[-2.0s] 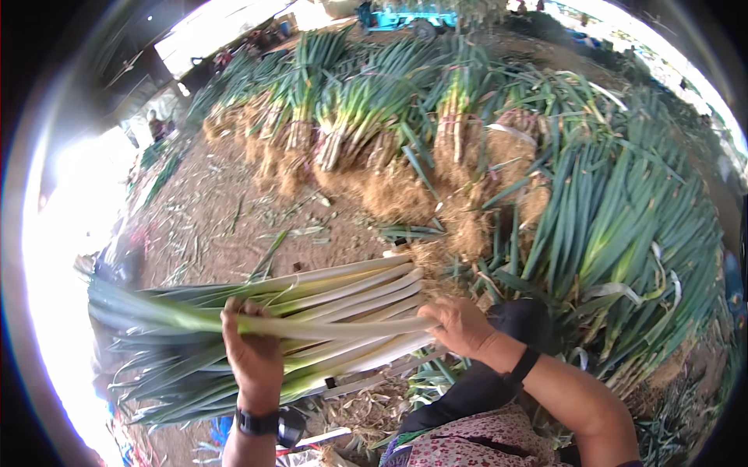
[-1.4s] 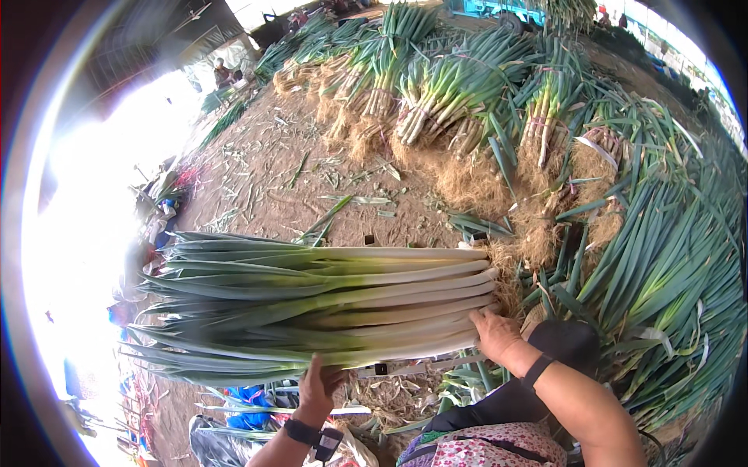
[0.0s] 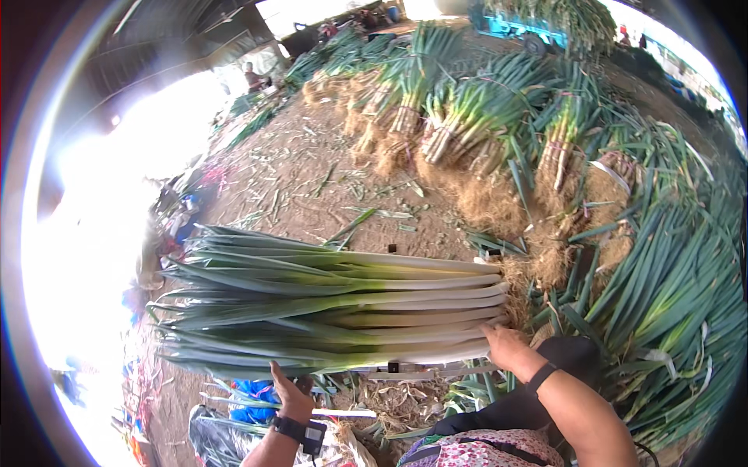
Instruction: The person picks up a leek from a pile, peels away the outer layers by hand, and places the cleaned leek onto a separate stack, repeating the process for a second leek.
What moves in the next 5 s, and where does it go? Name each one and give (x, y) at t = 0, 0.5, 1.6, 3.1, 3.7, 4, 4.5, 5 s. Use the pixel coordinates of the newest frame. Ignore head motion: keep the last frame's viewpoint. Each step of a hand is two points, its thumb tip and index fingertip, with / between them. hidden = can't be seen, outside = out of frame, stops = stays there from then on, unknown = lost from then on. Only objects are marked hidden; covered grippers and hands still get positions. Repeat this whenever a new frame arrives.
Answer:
large leek with broad green leaves: hidden hidden hidden hidden (688, 350) (687, 346) (709, 340) (706, 324)
left hand: (273, 362)/(289, 364) (275, 353)/(285, 356) (286, 364)/(289, 364) (335, 347)/(349, 343) (660, 305)/(662, 317) (658, 326)/(659, 332) (657, 330)/(657, 334) (670, 350)/(673, 348)
right hand: (493, 349)/(484, 327) (492, 338)/(489, 331) (564, 333)/(564, 317) (596, 350)/(600, 340) (592, 432)/(590, 433) (617, 387)/(620, 391) (640, 381)/(643, 382) (622, 392)/(636, 379)

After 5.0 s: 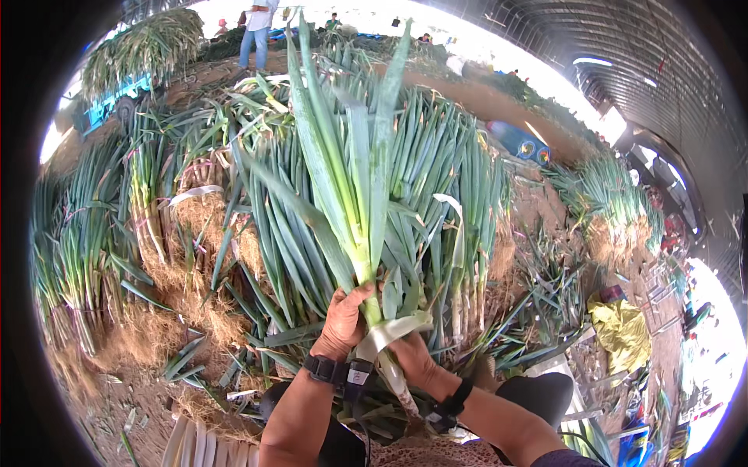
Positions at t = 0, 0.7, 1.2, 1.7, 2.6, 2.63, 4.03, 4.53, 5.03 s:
large leek with broad green leaves: (361, 259) (318, 250) (334, 253) (286, 245) (321, 268) (317, 269) (317, 262) (311, 260) (264, 257)
left hand: (369, 288)/(374, 275) (320, 259)/(325, 254) (339, 270)/(345, 268) (286, 243)/(294, 247) (330, 272)/(323, 264) (327, 271)/(321, 263) (334, 261)/(323, 254) (331, 267)/(322, 247) (277, 255)/(267, 253)
right hand: (381, 354)/(378, 332) (392, 310)/(380, 302) (361, 308)/(356, 309) (443, 421)/(437, 413) (375, 349)/(374, 341) (381, 361)/(381, 354) (354, 351)/(357, 340) (377, 312)/(373, 303) (423, 432)/(420, 420)

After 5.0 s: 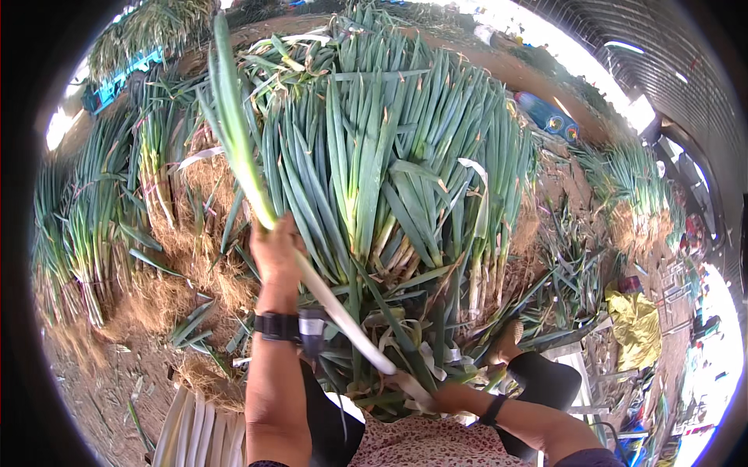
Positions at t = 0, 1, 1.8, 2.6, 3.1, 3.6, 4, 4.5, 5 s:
large leek with broad green leaves: (268, 218) (253, 212) (270, 224) (177, 377) outside outside outside outside outside
left hand: (282, 216)/(272, 214) (273, 211)/(266, 204) (256, 237)/(302, 215) (156, 395)/(155, 352) unknown
right hand: (428, 411)/(426, 397) (373, 368)/(378, 366) (409, 338)/(406, 323) (364, 356)/(352, 342) (276, 381)/(260, 372) (240, 429)/(237, 428) (229, 422)/(232, 420) (237, 421)/(238, 420) (247, 432)/(248, 431)

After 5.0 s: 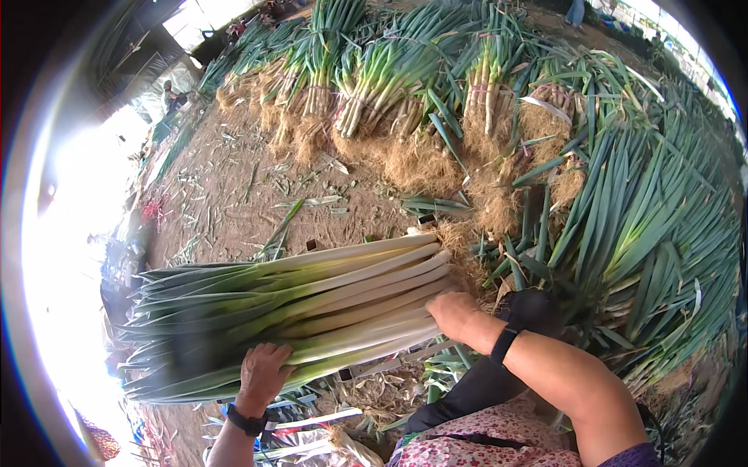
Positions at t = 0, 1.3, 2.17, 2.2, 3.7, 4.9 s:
large leek with broad green leaves: (292, 349) (301, 342) (306, 354) (306, 354) (306, 354) hidden
left hand: (292, 371)/(287, 355) (302, 365)/(299, 356) (306, 362)/(303, 354) (306, 362)/(303, 354) (308, 378)/(307, 362) (651, 275)/(650, 276)
right hand: (440, 313)/(437, 313) (455, 308)/(454, 307) (427, 346)/(420, 335) (426, 346)/(419, 333) (457, 319)/(454, 308) (619, 364)/(619, 366)

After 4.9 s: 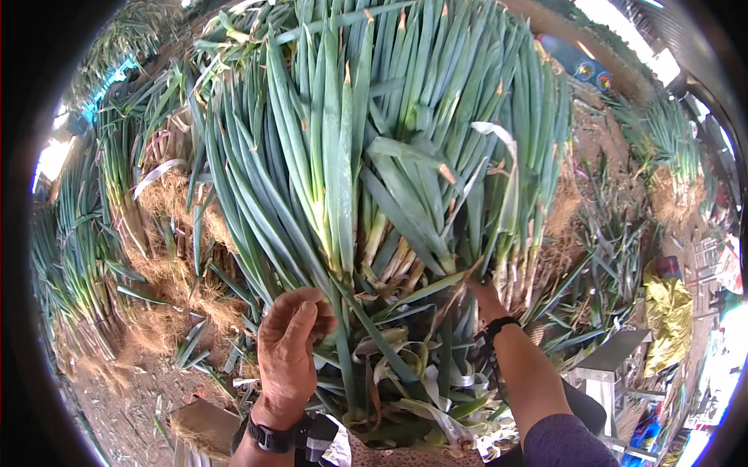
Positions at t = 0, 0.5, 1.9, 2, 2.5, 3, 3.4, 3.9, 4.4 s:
leek with bent leaves: (473, 239) (471, 292) (190, 305) (224, 290) (306, 318) (285, 337) (295, 337) (245, 329) (300, 329)
left hand: (308, 306)/(318, 295) (355, 326)/(362, 311) (174, 296)/(206, 274) (210, 298)/(243, 278) (322, 334)/(318, 319) (254, 330)/(292, 295) (281, 338)/(329, 311) (238, 321)/(266, 303) (276, 333)/(307, 316)
right hand: (469, 282)/(474, 277) (461, 323)/(456, 322) (461, 388)/(465, 384) (438, 370)/(448, 364) (333, 380)/(334, 356) (326, 389)/(335, 355) (318, 401)/(320, 361) (421, 433)/(425, 410) (338, 371)/(333, 363)

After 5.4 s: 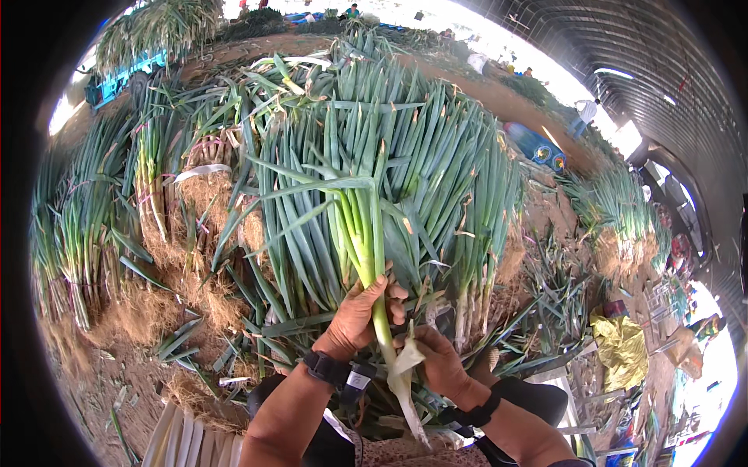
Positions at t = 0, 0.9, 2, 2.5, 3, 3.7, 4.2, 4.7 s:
leek with bent leaves: (370, 280) (263, 244) (542, 297) hidden hidden hidden hidden hidden
leek with straight green leaves: (359, 248) (359, 248) (359, 248) (359, 248) (359, 248) (346, 250) (368, 201) (366, 261)
left hand: (380, 275)/(387, 271) (266, 226)/(263, 232) (423, 328)/(428, 311) (387, 294)/(383, 291) (336, 236)/(344, 244) (281, 265)/(299, 269) (291, 255)/(305, 255) (370, 309)/(374, 277)
right hand: (410, 344)/(406, 338) (434, 407)/(433, 391) (527, 376)/(522, 364) unknown

